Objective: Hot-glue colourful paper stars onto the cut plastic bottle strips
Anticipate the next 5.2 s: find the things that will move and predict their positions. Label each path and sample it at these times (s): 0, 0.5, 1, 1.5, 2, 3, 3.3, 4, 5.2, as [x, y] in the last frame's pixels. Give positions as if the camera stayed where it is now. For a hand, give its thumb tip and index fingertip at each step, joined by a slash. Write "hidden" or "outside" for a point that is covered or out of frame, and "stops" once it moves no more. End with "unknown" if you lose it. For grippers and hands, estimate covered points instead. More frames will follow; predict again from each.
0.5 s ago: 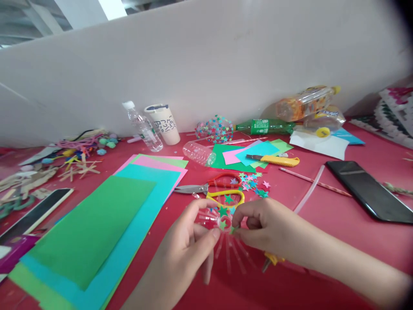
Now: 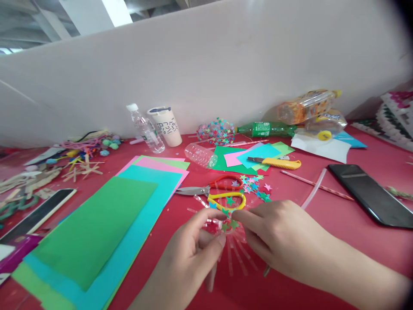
light green paper star: [234, 225] [236, 230] [226, 228] [235, 238] [236, 238] [227, 233] [230, 235] [238, 239] [236, 232]
left hand: [228, 229]/[223, 217] [232, 238]/[233, 227] [231, 233]/[230, 220] [221, 224]/[219, 208] [197, 204]/[199, 199] [202, 205]/[206, 201] [204, 205]/[208, 202] stops
right hand: [250, 229]/[245, 234] [256, 209]/[245, 207] [240, 237]/[234, 237] [244, 230]/[240, 236] [251, 238]/[261, 254] [239, 239]/[234, 245] [240, 239]/[236, 246] [246, 245]/[236, 244] [270, 208]/[268, 204]

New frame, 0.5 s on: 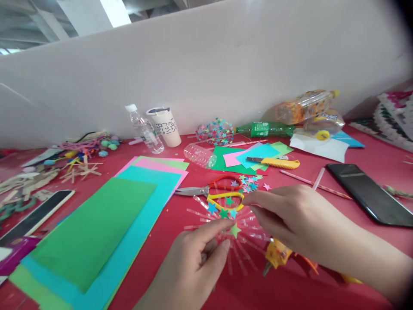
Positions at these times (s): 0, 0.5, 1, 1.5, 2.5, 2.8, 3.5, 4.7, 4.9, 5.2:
light green paper star: [236, 230] [226, 228] [235, 238] [235, 237] [227, 233] [230, 235] [237, 239] [235, 232] stops
left hand: [232, 238]/[233, 227] [231, 233]/[229, 220] [220, 224]/[219, 208] [197, 205]/[199, 199] [202, 206]/[206, 201] [203, 206]/[208, 202] [203, 206]/[207, 202] [205, 208]/[209, 200] [202, 202]/[203, 193] [196, 197]/[197, 188]
right hand: [255, 209]/[244, 207] [239, 237]/[233, 237] [244, 230]/[240, 236] [251, 238]/[261, 254] [239, 239]/[234, 245] [240, 238]/[236, 246] [246, 245]/[236, 244] [269, 207]/[267, 204] [272, 211]/[262, 203] [265, 218]/[261, 227]

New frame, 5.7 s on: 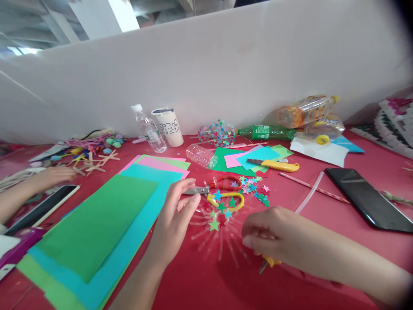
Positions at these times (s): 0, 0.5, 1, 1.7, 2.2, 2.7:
pink paper star: [266, 189] [266, 189] [266, 189] [266, 172] hidden hidden
left hand: [196, 193]/[196, 183] [195, 192]/[195, 182] [189, 198]/[193, 207] [190, 201]/[199, 210] [242, 239]/[256, 245] [199, 218]/[203, 232]
right hand: [253, 236]/[252, 252] [266, 216]/[276, 229] [268, 184]/[269, 180] [263, 174]/[262, 170] [271, 251]/[240, 241] [287, 234]/[302, 238]

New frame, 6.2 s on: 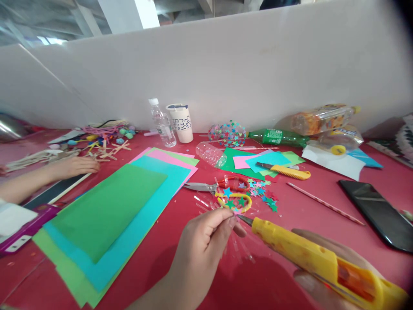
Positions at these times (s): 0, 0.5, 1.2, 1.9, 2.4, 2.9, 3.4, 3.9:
clear plastic bottle piece cut into radiating strips: [234, 226] [234, 226] [234, 226] [234, 226] [234, 226] [234, 226] [234, 226] [229, 210]
pink paper star: [234, 214] [234, 214] [233, 214] [226, 205] [221, 198] [236, 218] [251, 248] [256, 219]
yellow hot glue gun: hidden [313, 258] [313, 258] [313, 259] [307, 254] [301, 251] stops
left hand: [233, 216]/[240, 236] [232, 216]/[238, 236] [232, 218]/[239, 234] [227, 229]/[240, 222] [219, 199]/[226, 215] [234, 215]/[239, 237] [249, 243]/[262, 268] [238, 241]/[234, 233]

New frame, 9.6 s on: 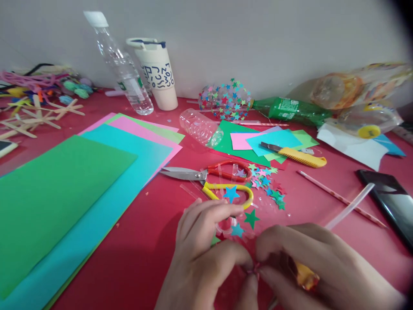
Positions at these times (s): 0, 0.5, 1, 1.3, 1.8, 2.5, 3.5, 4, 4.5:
clear plastic bottle piece cut into radiating strips: [232, 236] [230, 238] [230, 237] [232, 246] [229, 254] [228, 242] [234, 246] [229, 244] [220, 236]
light green paper star: [215, 240] [211, 237] hidden hidden hidden [211, 245] [219, 252] [207, 236] [192, 237]
pink paper star: [256, 270] [249, 260] [243, 242] [248, 245] [244, 245] [241, 237] [242, 231] [225, 242] [216, 232]
left hand: [235, 263]/[253, 274] [230, 262]/[247, 280] [239, 251]/[245, 258] [238, 254]/[245, 246] [211, 228]/[216, 220] [198, 200]/[199, 190] [175, 190]/[178, 218] [163, 179]/[168, 192] [170, 195]/[176, 210]
right hand: [271, 266]/[263, 276] [260, 264]/[252, 273] [255, 248]/[249, 255] [257, 250]/[257, 258] [249, 250]/[258, 261] [250, 248]/[247, 255] [300, 226]/[283, 217] [265, 256]/[263, 266] [254, 248]/[250, 254]

